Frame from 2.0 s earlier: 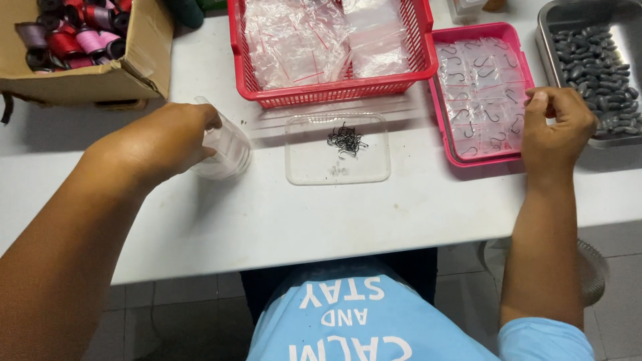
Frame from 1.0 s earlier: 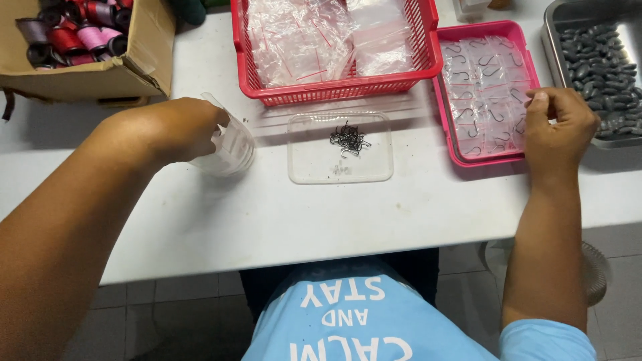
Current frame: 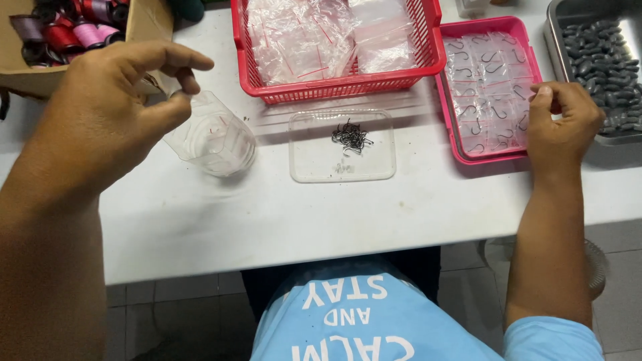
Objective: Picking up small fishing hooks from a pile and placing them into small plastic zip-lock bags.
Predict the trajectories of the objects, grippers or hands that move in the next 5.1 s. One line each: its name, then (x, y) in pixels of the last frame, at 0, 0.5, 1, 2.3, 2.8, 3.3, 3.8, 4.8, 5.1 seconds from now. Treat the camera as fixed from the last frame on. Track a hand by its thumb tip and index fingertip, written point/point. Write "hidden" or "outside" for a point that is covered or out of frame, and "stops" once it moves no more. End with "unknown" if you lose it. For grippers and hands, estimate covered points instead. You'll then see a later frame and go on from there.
small clear zip-lock bag: (175, 85) (321, 87) (357, 96) (372, 111) (370, 107) (380, 107) (379, 97) (379, 91) (379, 98)
left hand: (180, 103)/(210, 70) (328, 78)/(312, 47) (348, 101)/(344, 94) (358, 113)/(356, 112) (347, 107)/(346, 115) (320, 95)/(333, 97) stops
right hand: (548, 90)/(533, 91) (395, 110)/(385, 85) (377, 93)/(379, 88) (411, 74)/(396, 119) (365, 124)/(361, 113) (412, 80)/(359, 105) (376, 112)/(360, 95) stops

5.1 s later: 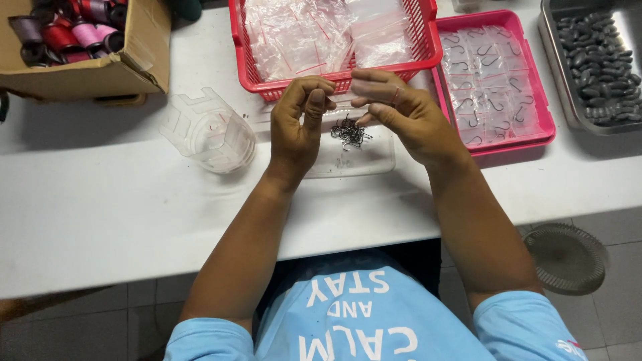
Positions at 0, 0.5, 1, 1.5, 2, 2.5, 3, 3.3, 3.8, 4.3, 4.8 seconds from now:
right hand: (371, 106)/(357, 91) (375, 96)/(356, 94) (395, 77)/(360, 84) (371, 99)/(357, 79) (369, 109)/(356, 89) (365, 110)/(351, 90) (377, 93)/(352, 93) (367, 106)/(351, 88) (390, 79)/(352, 86) (364, 107)/(353, 83) (365, 108)/(351, 93)

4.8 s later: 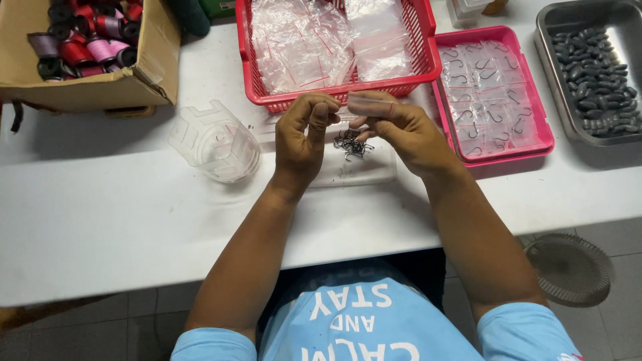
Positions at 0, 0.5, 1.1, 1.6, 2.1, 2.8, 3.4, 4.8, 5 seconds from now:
small clear zip-lock bag: (370, 105) (369, 103) (369, 104) (371, 102) (363, 113) (367, 111) (366, 114) (358, 127) (342, 122)
left hand: (322, 103)/(337, 112) (322, 103)/(338, 112) (319, 102)/(336, 111) (320, 103)/(335, 110) (320, 102)/(335, 110) (355, 118)/(352, 103) (353, 119)/(353, 108) (371, 139)/(362, 112) (358, 127)/(350, 104)
right hand: (367, 121)/(353, 106) (373, 109)/(355, 103) (380, 105)/(353, 109) (367, 117)/(351, 109) (377, 109)/(351, 116) (364, 120)/(349, 114) (365, 119)/(349, 122) (377, 112)/(338, 149) (403, 89)/(353, 112)

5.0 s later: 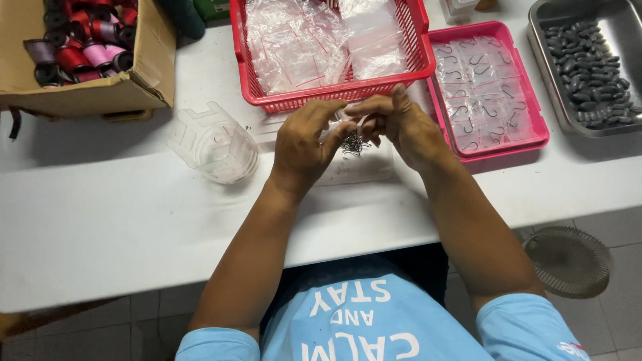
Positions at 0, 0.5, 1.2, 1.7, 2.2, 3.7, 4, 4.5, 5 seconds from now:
small clear zip-lock bag: (339, 120) (328, 108) (331, 110) (332, 111) (328, 115) (336, 121) (334, 120) (325, 115) (334, 130)
black fishing hook: hidden hidden hidden hidden hidden hidden (365, 120) (360, 103) (357, 103)
left hand: (355, 125)/(347, 103) (339, 114)/(338, 97) (334, 113)/(340, 99) (334, 113)/(341, 99) (335, 110)/(342, 99) (344, 113)/(343, 130) (338, 107)/(344, 122) (316, 96)/(335, 108) (326, 99)/(346, 114)
right hand: (399, 86)/(350, 111) (356, 115)/(349, 109) (354, 141)/(353, 132) (353, 139)/(353, 133) (358, 137)/(357, 131) (361, 130)/(365, 130) (367, 123)/(372, 121) (370, 106)/(372, 105) (369, 104)/(368, 103)

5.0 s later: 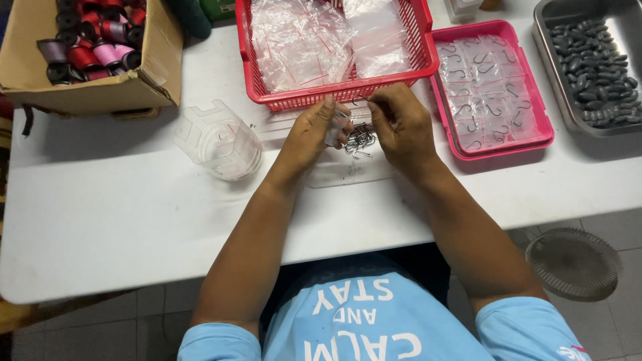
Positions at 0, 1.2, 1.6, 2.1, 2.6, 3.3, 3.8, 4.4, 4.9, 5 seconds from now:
small clear zip-lock bag: (337, 127) (340, 124) (350, 116) (359, 111) (356, 116) stops
black fishing hook: (359, 100) (342, 119) (347, 120) (353, 121) (359, 122) hidden hidden hidden hidden hidden
left hand: (329, 96)/(349, 112) (330, 96)/(355, 112) (350, 109)/(359, 112) (355, 114)/(361, 108) stops
right hand: (371, 101)/(370, 101) (353, 120)/(344, 111) (366, 109)/(361, 106) (365, 105)/(368, 83) (364, 112)/(363, 107) (356, 116)/(357, 110) stops

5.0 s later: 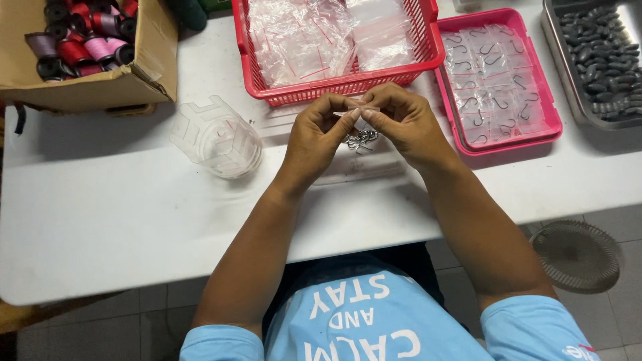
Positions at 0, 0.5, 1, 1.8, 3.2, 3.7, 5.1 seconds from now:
small clear zip-lock bag: (360, 116) (358, 114) (358, 112) (359, 113) (345, 107) (365, 104) (363, 117)
black fishing hook: hidden (359, 121) (358, 118) hidden (346, 108) (363, 110) (362, 119)
left hand: (362, 110)/(361, 106) (353, 105)/(351, 103) (350, 103)/(349, 102) (359, 110)/(357, 106) (335, 102)/(334, 98) (353, 114)/(350, 98) (356, 109)/(354, 108)
right hand: (359, 114)/(360, 109) (359, 110)/(353, 106) (358, 112)/(356, 101) (360, 112)/(358, 107) (355, 110)/(353, 93) (371, 100)/(362, 88) (359, 107)/(354, 102)

